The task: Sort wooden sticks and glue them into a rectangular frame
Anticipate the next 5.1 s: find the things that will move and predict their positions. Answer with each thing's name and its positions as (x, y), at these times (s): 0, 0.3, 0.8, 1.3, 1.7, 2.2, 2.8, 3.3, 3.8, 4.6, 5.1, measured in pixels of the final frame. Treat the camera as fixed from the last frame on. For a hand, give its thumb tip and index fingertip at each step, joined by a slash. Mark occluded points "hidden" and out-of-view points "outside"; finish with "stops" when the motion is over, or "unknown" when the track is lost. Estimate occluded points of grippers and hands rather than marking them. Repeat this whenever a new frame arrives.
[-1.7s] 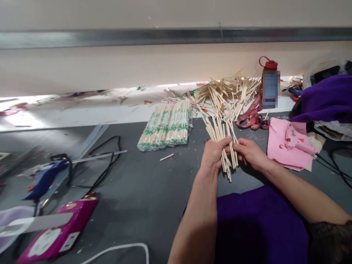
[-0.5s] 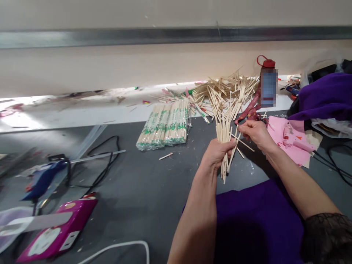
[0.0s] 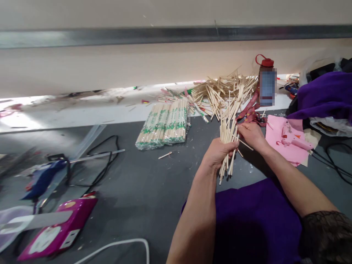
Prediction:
large bundle of wooden sticks: (228, 146) (227, 144) (229, 145) (232, 144) (231, 144) (231, 145) (226, 144) (205, 139) (206, 135) (201, 136) (200, 137)
left hand: (240, 144)/(236, 145) (240, 141)/(236, 141) (242, 139)/(239, 140) (246, 142)/(239, 142) (245, 141)/(239, 143) (241, 139)/(241, 141) (237, 138)/(238, 137) (214, 129)/(212, 132) (221, 128)/(218, 131) (215, 130)/(212, 131) (209, 126)/(208, 132)
right hand: (237, 126)/(240, 136) (240, 123)/(243, 134) (240, 120)/(243, 131) (243, 127)/(240, 133) (242, 128)/(239, 133) (243, 126)/(241, 130) (244, 134)/(241, 131) (232, 145)/(231, 148) (235, 151)/(231, 155) (233, 155)/(227, 158) (228, 159)/(224, 161)

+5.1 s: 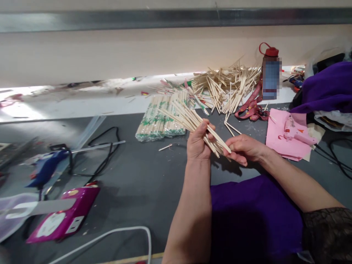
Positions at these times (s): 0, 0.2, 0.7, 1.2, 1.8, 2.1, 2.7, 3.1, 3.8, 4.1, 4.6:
large bundle of wooden sticks: (200, 128) (200, 129) (192, 129) (199, 130) (184, 136) (191, 132) (205, 126) (203, 131) (210, 135) (209, 136) (209, 138)
left hand: (208, 118)/(207, 124) (206, 117)/(207, 123) (199, 119)/(200, 123) (209, 117)/(206, 123) (191, 123)/(192, 125) (199, 119)/(199, 123) (223, 120)/(219, 122) (204, 114)/(205, 122) (218, 121)/(218, 127) (218, 123)/(214, 128) (215, 122)/(211, 130)
right hand: (228, 152)/(224, 154) (227, 150)/(226, 152) (225, 147)/(224, 148) (233, 133)/(231, 134) (245, 127)/(243, 125) (233, 131)/(233, 136) (235, 140)/(235, 142) (236, 131)/(236, 132) (248, 123)/(249, 128) (271, 111)/(269, 114) (235, 135)/(237, 132)

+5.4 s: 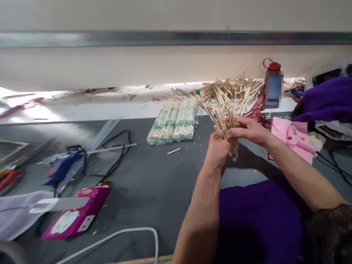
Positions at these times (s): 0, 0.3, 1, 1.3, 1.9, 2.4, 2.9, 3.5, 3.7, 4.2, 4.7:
large bundle of wooden sticks: (227, 132) (243, 140) (239, 132) (229, 130) (236, 130) (245, 133) (245, 142) (244, 143) (239, 141) (225, 131) (228, 133)
small bunch of long wooden sticks: hidden hidden hidden hidden hidden hidden hidden (271, 115) (288, 103) (270, 167) (272, 179)
left hand: (241, 132)/(240, 129) (248, 145)/(248, 145) (247, 147)/(245, 140) (244, 136)/(240, 139) (248, 140)/(242, 139) (250, 148)/(249, 146) (246, 160)/(246, 156) (246, 158)/(246, 153) (244, 153)/(242, 150) (231, 141)/(230, 139) (234, 142)/(233, 140)
right hand: (228, 134)/(221, 129) (234, 149)/(228, 132) (229, 140)/(229, 140) (238, 127)/(235, 128) (241, 128)/(241, 123) (245, 128)/(241, 118) (243, 126)/(243, 132) (275, 81)/(269, 94) (311, 60)/(299, 77) (287, 152)/(282, 155) (297, 180)/(284, 172)

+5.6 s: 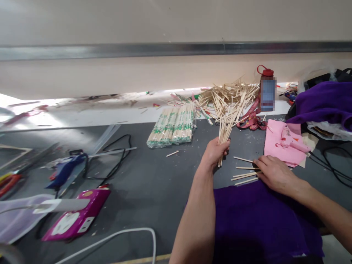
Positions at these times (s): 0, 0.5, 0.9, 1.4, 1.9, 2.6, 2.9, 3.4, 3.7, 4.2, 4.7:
large bundle of wooden sticks: (224, 136) (216, 136) (218, 135) (226, 136) (227, 137) (230, 138) (225, 136) (226, 135) (220, 135) (217, 137) (222, 139)
left hand: (232, 142)/(230, 143) (226, 136)/(224, 137) (227, 135)/(225, 136) (235, 140)/(236, 137) (237, 144)/(237, 142) (238, 142)/(238, 141) (233, 138)/(232, 138) (235, 137)/(233, 137) (237, 137)/(234, 131) (232, 135)/(229, 136) (235, 137)/(233, 133)
right hand: (258, 174)/(254, 166) (249, 134)/(247, 135) (244, 129)/(241, 127) (261, 118)/(262, 122) (231, 133)/(232, 137) (292, 84)/(288, 89) (292, 105)/(293, 105) (285, 100)/(280, 110) (254, 107)/(248, 118) (256, 110)/(256, 113) (232, 140)/(234, 141)

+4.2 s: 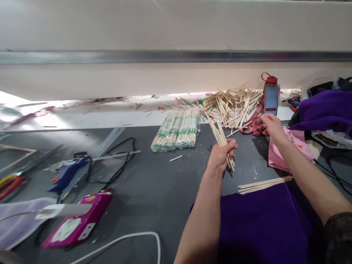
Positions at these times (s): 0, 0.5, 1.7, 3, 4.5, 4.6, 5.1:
large bundle of wooden sticks: (222, 143) (226, 145) (235, 148) (238, 148) (216, 145) stops
single wooden stick: hidden hidden hidden hidden (256, 167) (255, 168) (255, 178)
left hand: (237, 142)/(234, 142) (239, 144)/(237, 139) (243, 146)/(244, 141) (250, 150)/(248, 153) (222, 135)/(221, 135) stops
right hand: (261, 117)/(260, 119) (236, 147)/(238, 147) (275, 121)/(273, 122) (235, 136)/(232, 135) (267, 158)/(264, 158) (261, 166)/(257, 164) (260, 174)/(261, 176)

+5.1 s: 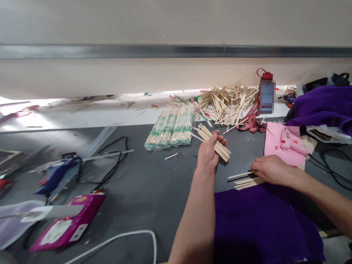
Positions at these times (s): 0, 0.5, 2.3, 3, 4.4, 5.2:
large bundle of wooden sticks: (213, 143) (218, 144) (234, 139) (236, 145) stops
single wooden stick: (251, 174) (257, 192) (256, 199) stops
left hand: (218, 132)/(218, 132) (221, 134)/(222, 133) (241, 148)/(239, 150) (234, 149)/(234, 149) (237, 147)/(236, 148) (243, 140)/(243, 144)
right hand: (256, 170)/(257, 172) (264, 194)/(264, 196) (230, 138)/(226, 130) (245, 135)/(241, 139) (267, 120)/(266, 124) (245, 133)/(242, 131)

